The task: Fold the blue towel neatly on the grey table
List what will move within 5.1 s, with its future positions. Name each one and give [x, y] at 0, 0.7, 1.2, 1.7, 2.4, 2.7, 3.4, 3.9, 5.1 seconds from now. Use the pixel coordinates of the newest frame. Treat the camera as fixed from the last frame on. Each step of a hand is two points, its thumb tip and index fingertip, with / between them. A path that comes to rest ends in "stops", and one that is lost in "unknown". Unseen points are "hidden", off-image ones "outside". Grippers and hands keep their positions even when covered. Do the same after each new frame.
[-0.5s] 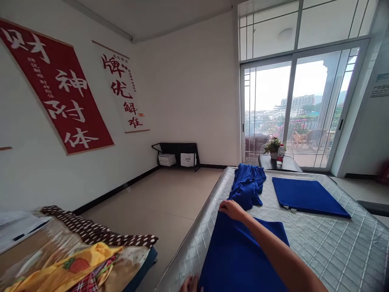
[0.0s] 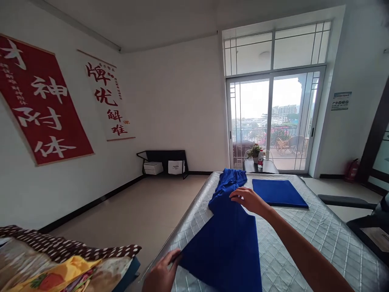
blue towel: [230, 246] [265, 256] [327, 248] [265, 254] [262, 252] [262, 253] [267, 260] [267, 222] [263, 247]
left hand: [177, 255]/[182, 252] [211, 204]/[205, 200] [281, 249]/[284, 232] [229, 268]/[234, 267] [228, 278]/[229, 272] [231, 278]/[232, 275] [220, 249]/[224, 241] [232, 182]/[231, 183] [229, 271]/[230, 269]
right hand: [232, 199]/[229, 199] [311, 204]/[303, 199] [351, 183]/[347, 179] [249, 223]/[246, 220] outside outside [340, 283]/[330, 270] [309, 192]/[306, 192] outside

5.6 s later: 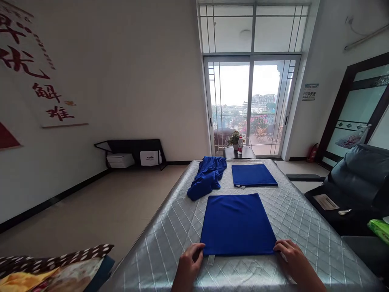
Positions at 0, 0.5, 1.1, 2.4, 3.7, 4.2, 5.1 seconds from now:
left hand: [203, 250]/[207, 247] [204, 254]/[208, 250] [253, 234]/[256, 230] [218, 242]/[210, 227] [217, 228]/[208, 217] [217, 229]/[208, 217] [254, 205]/[250, 198]
right hand: [278, 253]/[272, 252] [260, 232]/[257, 223] [259, 236]/[262, 223] [255, 221]/[258, 211] [254, 219]/[257, 210] [250, 203]/[252, 196] [252, 204]/[253, 196]

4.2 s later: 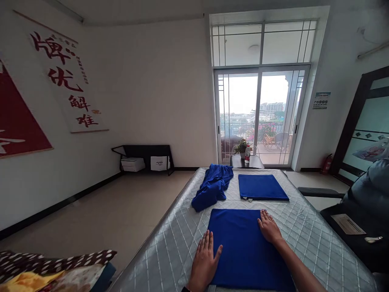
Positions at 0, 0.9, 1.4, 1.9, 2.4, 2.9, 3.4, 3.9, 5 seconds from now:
left hand: [221, 247]/[212, 232] [263, 223]/[258, 213] [231, 216]/[223, 209] [224, 216]/[216, 209] [225, 217]/[220, 209] [236, 212]/[229, 205] [255, 219]/[250, 211] [226, 215]/[219, 208] [255, 215]/[251, 208]

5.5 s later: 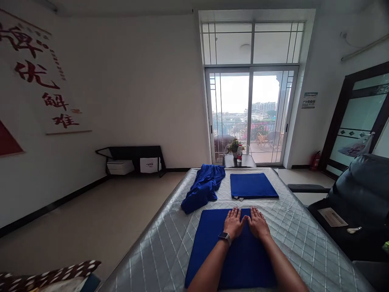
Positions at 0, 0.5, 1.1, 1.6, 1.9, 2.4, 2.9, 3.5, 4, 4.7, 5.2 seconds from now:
blue towel: [230, 246] [232, 245] [232, 245] [235, 244] [234, 243] [234, 244] [232, 243] [230, 240] [229, 241] [231, 238] [228, 235]
left hand: [245, 217]/[242, 209] [217, 216]/[213, 209] [215, 216]/[210, 209] [215, 216]/[210, 210] [215, 216]/[210, 209] [216, 217]/[211, 209] [217, 217]/[212, 210] [251, 213]/[251, 207] [248, 217]/[246, 208] [215, 214]/[210, 208] [208, 213]/[205, 207]
right hand: [248, 218]/[250, 209] [248, 217]/[251, 208] [247, 218]/[251, 208] [246, 211]/[249, 208] [254, 207]/[254, 207] [257, 207]/[255, 207] [248, 216]/[250, 208] [252, 218]/[251, 208] [251, 216]/[252, 207] stops

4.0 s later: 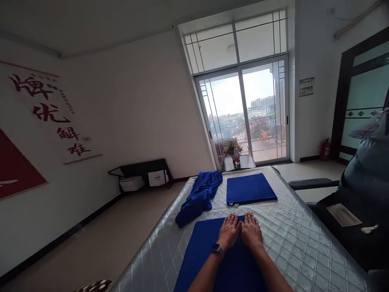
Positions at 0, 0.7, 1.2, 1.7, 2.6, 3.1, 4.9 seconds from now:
blue towel: [220, 255] [223, 251] [221, 248] [218, 249] [217, 241] [218, 242] [178, 291]
left hand: [240, 226]/[239, 216] [205, 227]/[201, 219] [198, 226]/[197, 219] [189, 224]/[193, 223] stops
right hand: [244, 224]/[246, 214] [241, 224]/[244, 214] [242, 224]/[245, 214] [241, 224]/[244, 214] [242, 224]/[244, 214] [248, 218]/[249, 212] [254, 271]/[276, 268]

